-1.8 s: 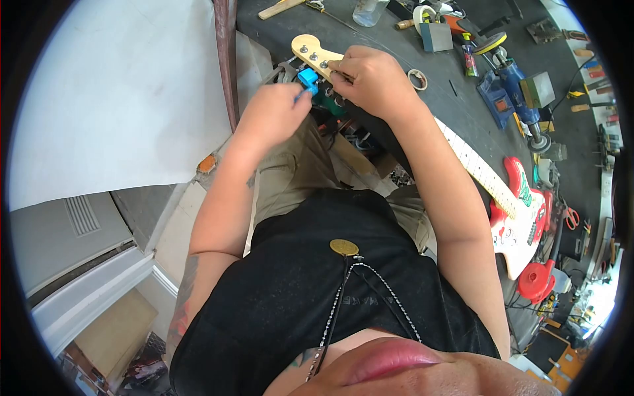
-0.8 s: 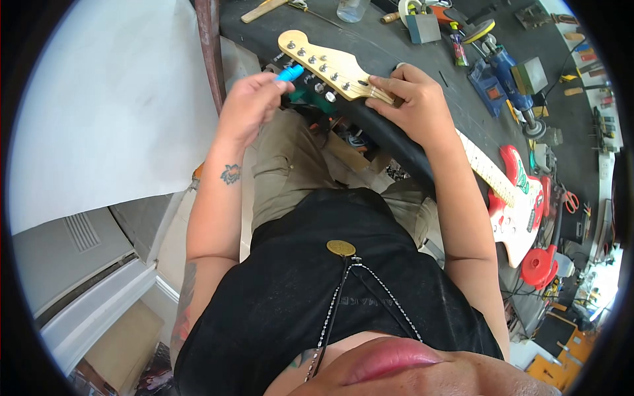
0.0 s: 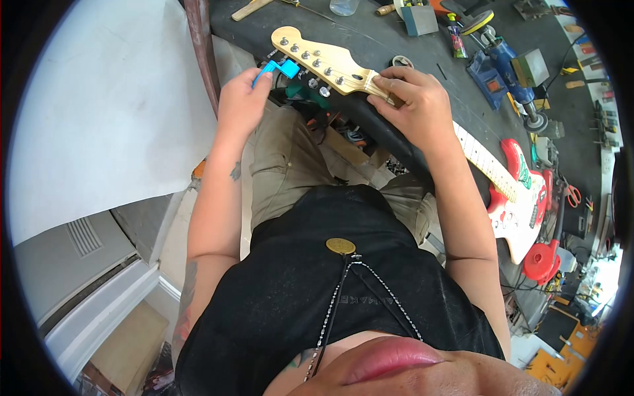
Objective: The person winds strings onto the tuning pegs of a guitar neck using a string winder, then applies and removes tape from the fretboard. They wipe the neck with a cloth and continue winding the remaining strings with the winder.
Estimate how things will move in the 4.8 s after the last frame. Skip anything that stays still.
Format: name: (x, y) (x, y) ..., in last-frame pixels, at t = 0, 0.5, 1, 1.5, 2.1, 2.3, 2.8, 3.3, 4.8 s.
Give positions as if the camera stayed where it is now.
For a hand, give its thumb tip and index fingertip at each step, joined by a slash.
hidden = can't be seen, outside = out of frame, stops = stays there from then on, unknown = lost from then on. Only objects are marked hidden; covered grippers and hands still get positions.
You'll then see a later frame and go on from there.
blue string winder: (277, 68) (292, 76) (282, 70) (289, 71) (282, 70) (280, 72) (259, 91) (287, 95) (257, 114)
left hand: (272, 76)/(273, 87) (288, 90)/(284, 99) (275, 76)/(270, 85) (286, 84)/(293, 88) (272, 77)/(279, 77) (271, 80)/(277, 79) (253, 101)/(259, 97) (281, 104)/(286, 101) (255, 125)/(258, 122)
right hand: (377, 99)/(379, 84) (386, 100)/(381, 81) (390, 104)/(385, 80) (392, 103)/(386, 81) (384, 113)/(383, 83) (394, 122)/(399, 91) (540, 210)/(543, 208) (533, 212)/(535, 209) (324, 39)/(330, 34)

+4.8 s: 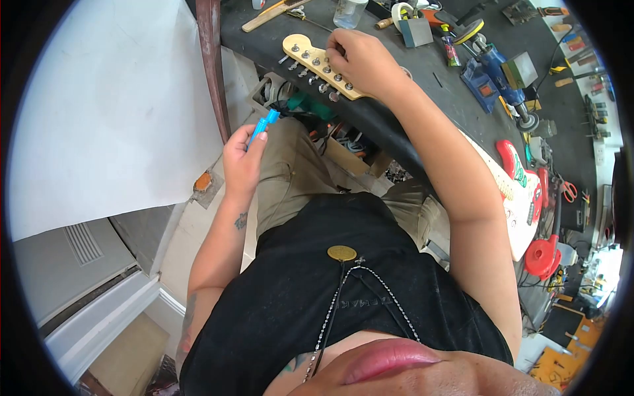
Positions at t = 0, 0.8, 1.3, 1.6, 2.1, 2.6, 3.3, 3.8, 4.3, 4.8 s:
blue string winder: (265, 124) (291, 31) (293, 35) (292, 33) (298, 35) (285, 42) (285, 40) (276, 35) stops
left hand: (263, 134)/(266, 131) (310, 51)/(296, 50) (301, 55)/(290, 52) (298, 52)/(289, 51) (300, 50)/(289, 49) (311, 58)/(297, 58) (301, 57)/(288, 57) (298, 51)/(281, 53) (298, 52)/(282, 52) (305, 58)/(286, 55)
right hand: (331, 51)/(336, 46) (315, 50)/(315, 48) (320, 57)/(317, 51) (323, 57)/(318, 51) (322, 56)/(317, 53) (324, 48)/(317, 43) (319, 57)/(313, 51) (322, 54)/(314, 49) (319, 59)/(318, 59) (321, 50)/(315, 47)

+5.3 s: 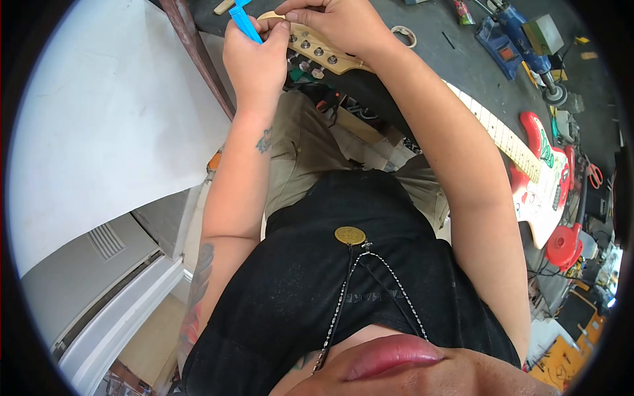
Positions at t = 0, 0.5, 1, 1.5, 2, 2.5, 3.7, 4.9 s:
blue string winder: (244, 20) (240, 20) (240, 15) (238, 9) (237, 9) (242, 6) (267, 13) (261, 24)
left hand: (285, 21)/(263, 27) (277, 32)/(256, 34) (273, 29)/(252, 32) (272, 26)/(253, 28) (271, 27)/(249, 25) (269, 23)/(251, 23) (281, 25)/(264, 19) (283, 29)/(264, 22)
right hand: (290, 16)/(282, 10) (294, 26)/(289, 23) (297, 24)/(291, 22) (293, 21)/(294, 23) (294, 23)/(298, 24) (294, 22)/(292, 24) (292, 27)/(292, 23) (298, 22)/(299, 19)

